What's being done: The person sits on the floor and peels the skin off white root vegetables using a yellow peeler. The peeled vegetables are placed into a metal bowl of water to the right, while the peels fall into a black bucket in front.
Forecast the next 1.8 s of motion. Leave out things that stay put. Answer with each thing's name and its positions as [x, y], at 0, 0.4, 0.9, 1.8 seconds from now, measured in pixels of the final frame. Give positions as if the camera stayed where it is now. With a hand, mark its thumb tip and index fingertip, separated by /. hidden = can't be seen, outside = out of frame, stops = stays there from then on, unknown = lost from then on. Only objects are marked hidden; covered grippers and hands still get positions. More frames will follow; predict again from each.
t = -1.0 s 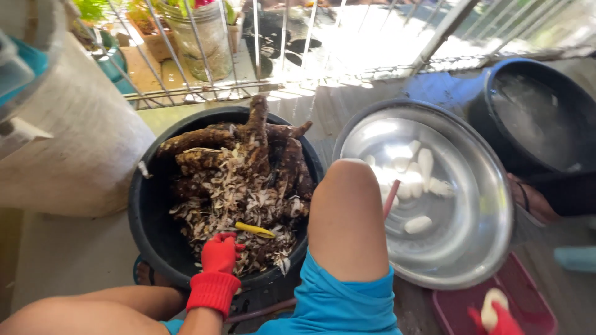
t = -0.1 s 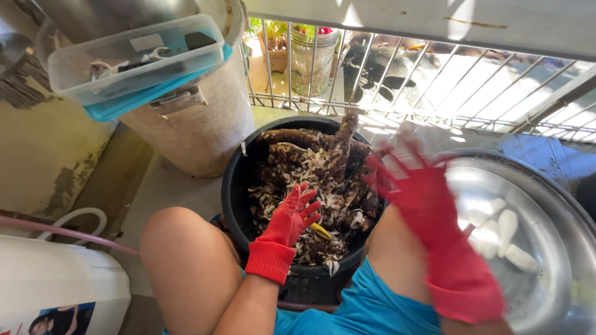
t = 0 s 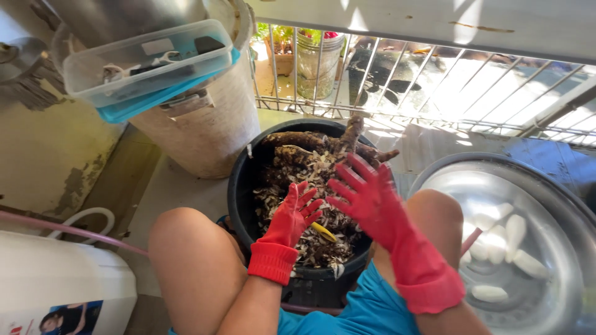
left hand: [293, 186]/[306, 184] [289, 183]/[305, 179] [281, 178]/[275, 168] [298, 185]/[309, 190]
right hand: [395, 165]/[354, 157] [356, 183]/[325, 180] [362, 177]/[351, 164] [328, 205]/[309, 196]

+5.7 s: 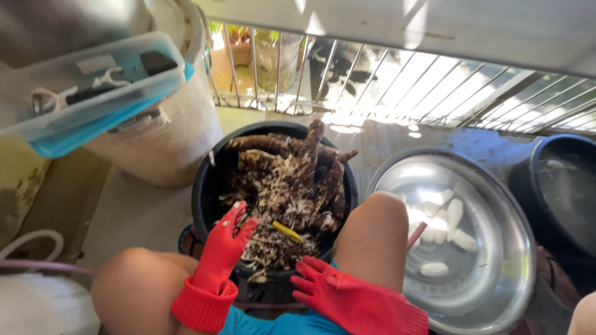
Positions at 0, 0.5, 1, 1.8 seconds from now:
left hand: [256, 222]/[245, 205] [268, 227]/[256, 211] [293, 215]/[278, 198] [300, 194]/[285, 178]

